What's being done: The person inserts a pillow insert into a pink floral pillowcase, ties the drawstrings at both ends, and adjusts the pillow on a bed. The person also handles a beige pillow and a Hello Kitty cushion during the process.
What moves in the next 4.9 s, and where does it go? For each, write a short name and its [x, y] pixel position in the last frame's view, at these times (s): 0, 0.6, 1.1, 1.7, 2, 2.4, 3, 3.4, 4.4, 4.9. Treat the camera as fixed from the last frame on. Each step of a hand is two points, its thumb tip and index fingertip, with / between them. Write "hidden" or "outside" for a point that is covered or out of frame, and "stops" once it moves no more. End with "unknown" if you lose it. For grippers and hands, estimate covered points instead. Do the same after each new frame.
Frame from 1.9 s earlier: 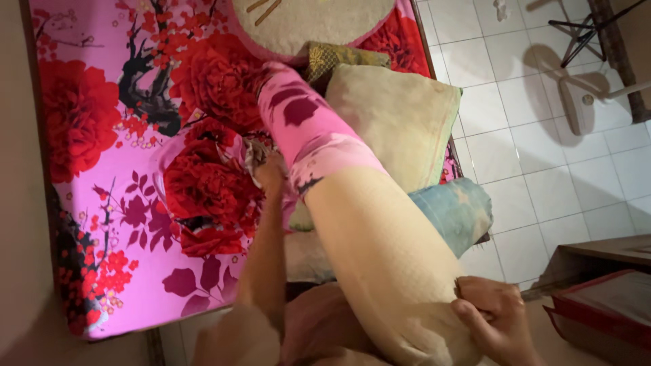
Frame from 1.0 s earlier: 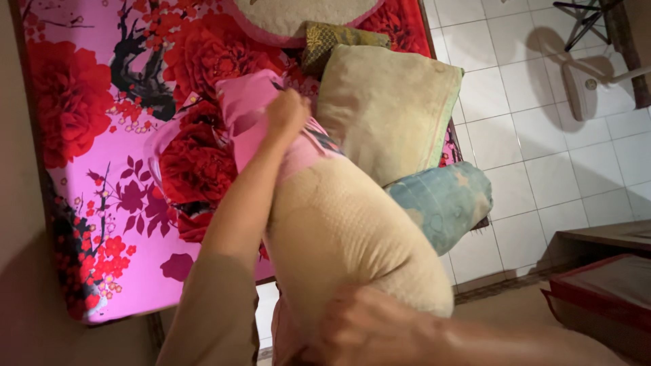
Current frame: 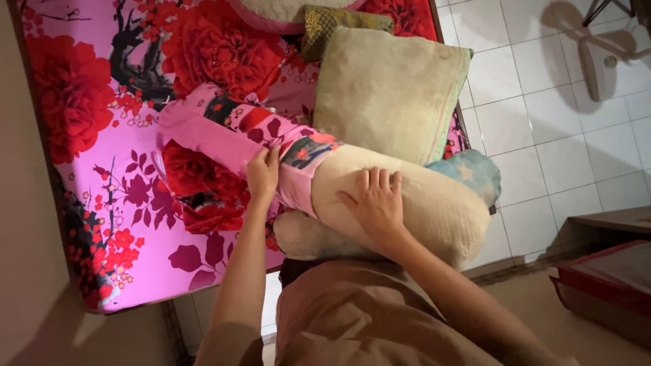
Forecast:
cream bolster pillow insert: [366, 198] [360, 220] [400, 231] [412, 239] [407, 253] [412, 256] [416, 232] [417, 222] [386, 254] [393, 246]
pink floral bolster pillowcase: [249, 142] [248, 153] [261, 168] [278, 170] [277, 173] [279, 173] [288, 169] [286, 164] [252, 182] [255, 190]
left hand: [277, 149]/[272, 160] [289, 148]/[281, 150] [320, 166]/[309, 171] [330, 169]/[321, 172] [345, 174]/[326, 180] [325, 151]/[314, 163] [244, 163]/[237, 173] [298, 182]/[305, 188] [288, 181]/[282, 184] [292, 184]/[283, 185]
right hand: [339, 193]/[365, 175] [342, 223]/[347, 222] [372, 232]/[382, 231] [383, 186]/[398, 188] [371, 222]/[392, 220] [372, 219]/[389, 219] [409, 178]/[419, 183] [402, 164]/[402, 184] [361, 211]/[383, 216] [337, 211]/[352, 218]

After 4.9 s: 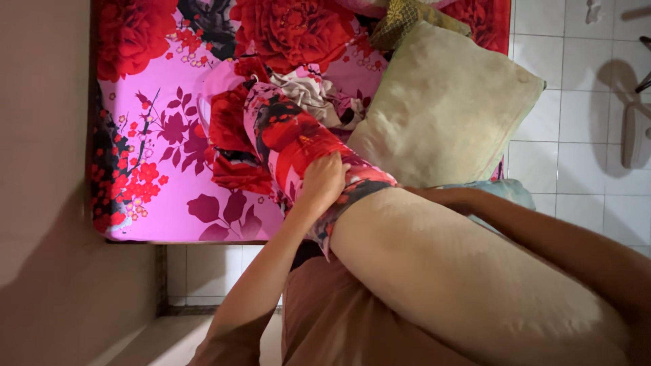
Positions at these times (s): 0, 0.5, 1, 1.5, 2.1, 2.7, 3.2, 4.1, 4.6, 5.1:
cream bolster pillow insert: [432, 259] [449, 261] [449, 263] [430, 271] [422, 276] [434, 256] [422, 257] [412, 263] [405, 247] [470, 266]
pink floral bolster pillowcase: [310, 158] [345, 139] [349, 143] [343, 136] [329, 135] [364, 127] [347, 130] [335, 137] [325, 134] [370, 109]
left hand: [347, 164]/[338, 162] [365, 172]/[357, 174] [413, 126]/[390, 146] [392, 128]/[367, 141] [388, 93]/[354, 110] [349, 130]/[345, 145] [357, 100]/[341, 123] [352, 87]/[339, 108] [325, 89]/[316, 114] [326, 89]/[324, 100]
right hand: [389, 207]/[396, 217] [450, 186]/[459, 175] [456, 188]/[461, 178] [434, 211]/[447, 169] [424, 246]/[428, 189] [449, 195]/[441, 191] [427, 214]/[407, 192] [402, 226]/[421, 201] [409, 184]/[413, 205] [462, 216]/[465, 211]

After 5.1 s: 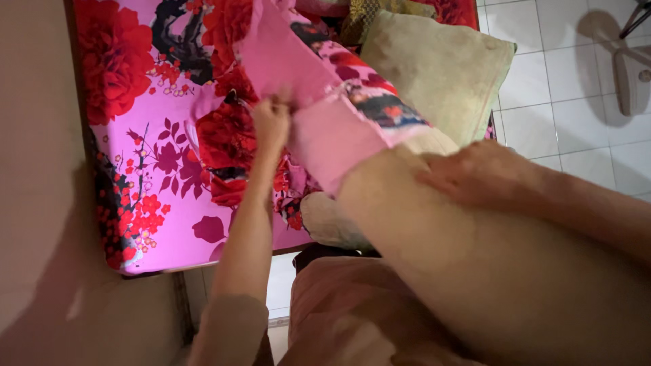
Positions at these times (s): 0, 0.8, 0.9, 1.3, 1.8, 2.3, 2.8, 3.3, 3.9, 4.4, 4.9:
cream bolster pillow insert: [458, 229] [448, 249] [449, 249] [432, 240] [422, 240] [428, 243] [413, 245] [415, 245] [414, 240] [408, 237] [398, 244]
pink floral bolster pillowcase: [325, 102] [328, 155] [328, 152] [317, 146] [306, 148] [303, 152] [302, 160] [303, 159] [301, 151] [292, 158] [277, 172]
left hand: [283, 94]/[285, 104] [347, 153]/[342, 161] [339, 140]/[335, 147] [311, 133]/[311, 140] [350, 137]/[331, 144] [337, 154]/[319, 153] [301, 175]/[293, 178] [319, 148]/[310, 162] [325, 121]/[314, 125] [295, 154]/[282, 165] [256, 171]/[265, 187]
right hand: [433, 182]/[437, 177] [406, 248]/[407, 247] [406, 249]/[408, 246] [392, 221]/[403, 210] [379, 192]/[393, 178] [375, 198]/[383, 202] [361, 209]/[367, 209] [360, 207]/[367, 209] [364, 210]/[374, 214] [381, 198]/[382, 200] [366, 210]/[369, 209]

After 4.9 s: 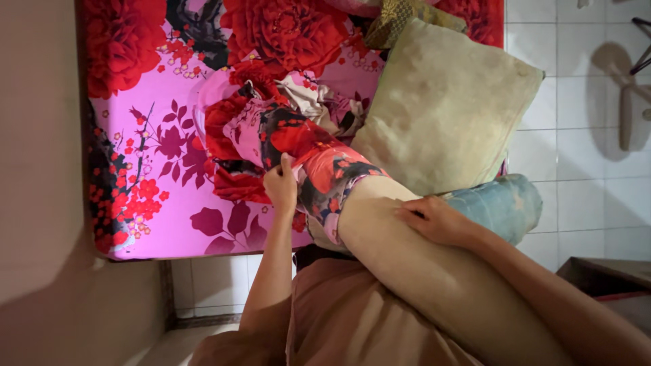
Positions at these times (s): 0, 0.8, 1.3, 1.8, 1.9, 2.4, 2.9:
cream bolster pillow insert: [422, 254] [434, 259] [432, 287] [432, 284] [430, 282] [444, 280] [444, 269]
pink floral bolster pillowcase: [310, 161] [342, 141] [326, 183] [333, 173] [334, 165] [343, 147] [339, 141]
left hand: [287, 155]/[290, 173] [342, 123]/[326, 128] [395, 185]/[381, 181] [393, 162]/[390, 165] [396, 158]/[392, 161] [407, 145]/[404, 142] [407, 120]/[396, 117]
right hand: [399, 215]/[400, 214] [432, 231]/[434, 229] [421, 291]/[422, 290] [446, 214]/[438, 227] [456, 210]/[447, 224] [475, 200]/[464, 213] [477, 196]/[468, 207]

